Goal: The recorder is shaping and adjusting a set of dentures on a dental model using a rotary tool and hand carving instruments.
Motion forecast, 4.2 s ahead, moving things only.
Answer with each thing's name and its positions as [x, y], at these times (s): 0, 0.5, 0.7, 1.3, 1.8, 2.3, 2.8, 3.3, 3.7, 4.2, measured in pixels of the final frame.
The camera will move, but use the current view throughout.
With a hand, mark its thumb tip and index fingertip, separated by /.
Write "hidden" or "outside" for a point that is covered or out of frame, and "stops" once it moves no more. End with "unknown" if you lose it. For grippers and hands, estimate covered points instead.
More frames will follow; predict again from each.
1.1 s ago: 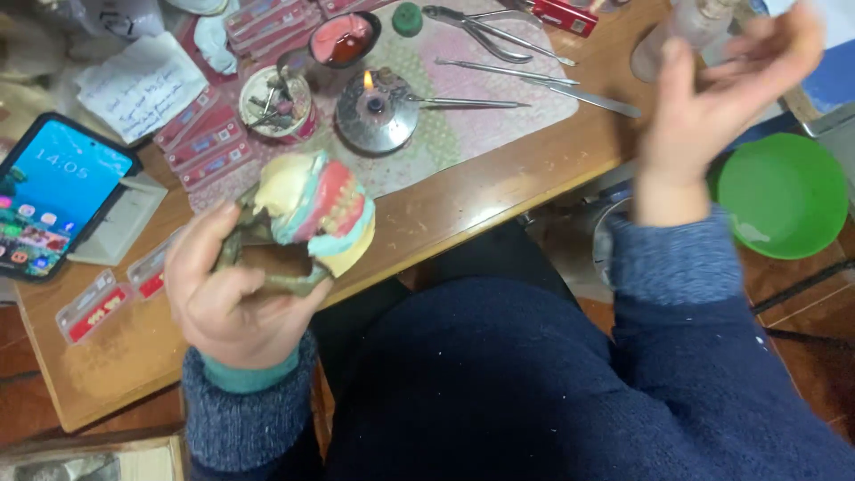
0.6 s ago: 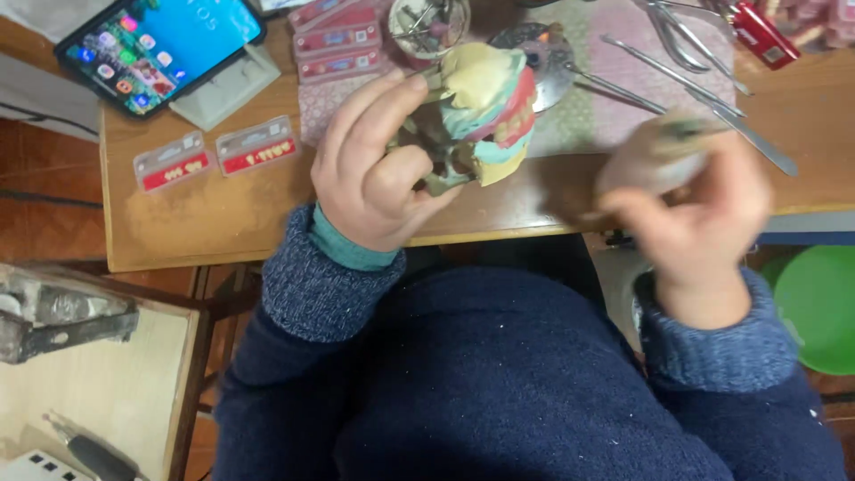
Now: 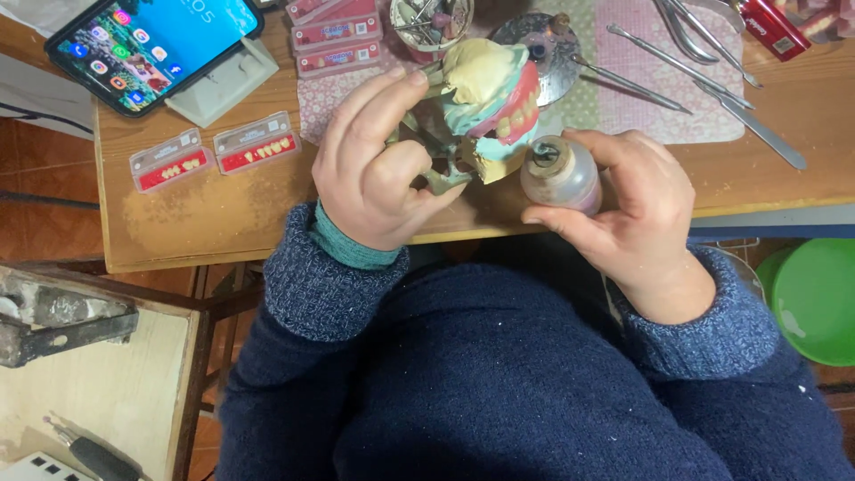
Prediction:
denture model on articulator: [470, 112] [449, 118] [437, 118] [388, 104] [400, 106] [313, 136] [414, 114] [434, 83] [449, 99] [452, 99]
translucent plastic torch bottle: [561, 176] outside outside [849, 102] stops
pointed metal wax carver: [632, 86] [632, 86] [632, 86] [645, 84] [491, 189] [845, 259] [759, 140] [635, 63] [690, 16] [688, 22]
left hand: [472, 150]/[413, 146] [459, 171]/[395, 155] [456, 168]/[382, 151] [424, 158]/[330, 139] [426, 165]/[338, 141] [355, 187]/[254, 169] [435, 167]/[367, 154] [450, 129]/[379, 125] [457, 148]/[391, 134] [460, 146]/[393, 131]
right hand: [524, 209]/[574, 142] [850, 109]/outside outside [683, 103]/[669, 105] [469, 244]/[483, 196] [793, 270]/[803, 275] [761, 133]/[734, 119] [665, 48]/[630, 51] [713, 12]/[683, 25] [731, 21]/[694, 36]

